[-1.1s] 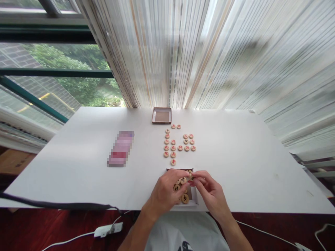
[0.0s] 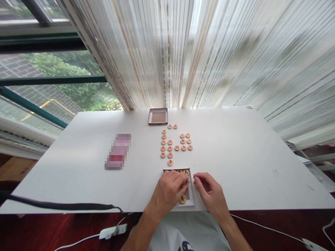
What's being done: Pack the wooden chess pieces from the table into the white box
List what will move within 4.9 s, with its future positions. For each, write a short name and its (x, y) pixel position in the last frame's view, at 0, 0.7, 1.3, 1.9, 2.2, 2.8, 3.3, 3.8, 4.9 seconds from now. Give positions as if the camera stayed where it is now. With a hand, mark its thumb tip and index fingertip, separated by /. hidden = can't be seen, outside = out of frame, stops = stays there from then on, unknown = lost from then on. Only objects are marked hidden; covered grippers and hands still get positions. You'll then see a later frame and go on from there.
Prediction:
wooden chess piece with black character: (164, 132) (164, 132) (164, 132) (164, 132) (164, 130) (151, 131) (152, 134) (178, 150) (182, 152)
left hand: (187, 184)/(189, 181) (188, 184)/(191, 180) (184, 182)/(187, 177) (159, 135)/(159, 133) (164, 128)/(162, 128) (152, 130)/(151, 129) (155, 134)/(153, 131) (182, 154)/(180, 149) (181, 157)/(182, 151)
right hand: (196, 178)/(194, 178) (192, 181)/(190, 178) (191, 180)/(190, 176) (189, 179)/(188, 177) (192, 178)/(191, 175) (193, 177)/(191, 176) (195, 174)/(194, 173) (181, 150)/(184, 152) (186, 153)/(185, 150)

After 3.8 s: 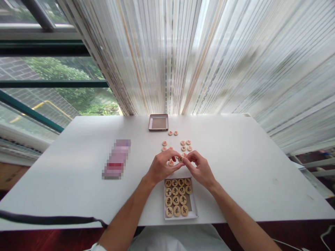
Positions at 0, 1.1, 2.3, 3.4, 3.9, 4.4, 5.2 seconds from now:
right hand: (183, 158)/(185, 161) (188, 162)/(186, 158) (186, 162)/(185, 159) (185, 163)/(182, 155) (186, 163)/(183, 160) (186, 162)/(183, 156) (185, 163)/(182, 154)

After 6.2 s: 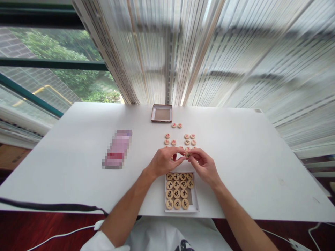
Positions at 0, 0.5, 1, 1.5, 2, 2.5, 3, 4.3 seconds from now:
wooden chess piece with black character: (187, 155) (190, 155) (191, 154) (199, 182) (192, 193) stops
left hand: (184, 158)/(186, 154) (181, 152)/(183, 151) (176, 163)/(178, 160) (165, 175)/(167, 171) stops
right hand: (191, 157)/(188, 153) (189, 158)/(190, 152) (190, 155)/(189, 153) (201, 182)/(200, 178) (195, 193)/(191, 190) (193, 193)/(189, 192) (192, 198)/(190, 192) (190, 196)/(191, 188)

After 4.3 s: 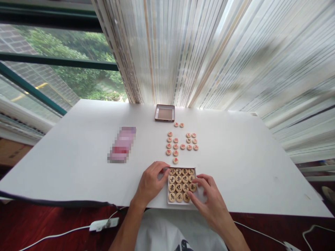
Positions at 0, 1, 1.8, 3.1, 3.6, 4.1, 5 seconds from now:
wooden chess piece with black character: (188, 141) (188, 139) (182, 131) (189, 177) (192, 180) (193, 181) (193, 183)
left hand: (168, 170)/(170, 168) (168, 170)/(170, 168) (168, 170)/(170, 167) (187, 177)/(190, 174) (192, 183)/(193, 179) (192, 186)/(194, 178) (194, 187)/(195, 178)
right hand: (192, 190)/(192, 183) (186, 140)/(185, 141) (181, 132)/(181, 130) (192, 184)/(190, 176) (194, 182)/(192, 178) (195, 178)/(193, 179) (195, 180)/(190, 177)

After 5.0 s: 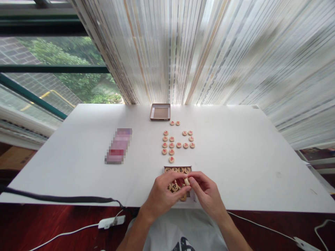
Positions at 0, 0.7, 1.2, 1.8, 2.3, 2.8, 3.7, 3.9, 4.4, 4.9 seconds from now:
wooden chess piece with black character: (187, 182) (186, 179) (188, 182) (189, 184) (188, 190) (188, 191) stops
left hand: (188, 186)/(189, 177) (186, 184)/(188, 176) (186, 187)/(190, 178) (188, 190)/(190, 182) (190, 199)/(191, 192) (190, 194)/(195, 193) (192, 194)/(190, 196) (191, 192)/(189, 195) (178, 183)/(181, 180) (171, 202)/(169, 174)
right hand: (190, 179)/(185, 176) (192, 180)/(188, 177) (193, 183)/(189, 179) (196, 181)/(193, 181) (201, 184)/(198, 182) (198, 185)/(195, 185) (198, 185)/(194, 185) (197, 186)/(194, 185) (194, 192)/(191, 185) (191, 191)/(187, 178)

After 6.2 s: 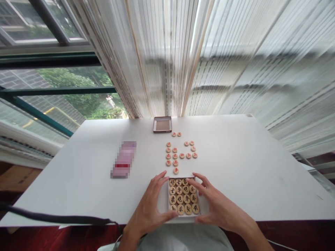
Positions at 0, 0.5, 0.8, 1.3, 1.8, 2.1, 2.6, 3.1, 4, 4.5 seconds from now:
wooden chess piece with red character: (182, 155) (182, 155) (182, 155) (182, 155) (182, 155) (186, 158) (199, 173) (203, 171) (202, 168) (202, 169)
left hand: (175, 211)/(169, 178) (173, 172)/(174, 165) (162, 172)/(163, 168) (167, 182)/(169, 175) stops
right hand: (200, 221)/(188, 180) (198, 218)/(186, 178) (198, 218)/(186, 178) (190, 162)/(187, 157) (182, 156)/(182, 157) (186, 160)/(181, 156) (199, 176)/(197, 172) (202, 175)/(199, 168) (204, 170)/(200, 163) (205, 169)/(200, 163)

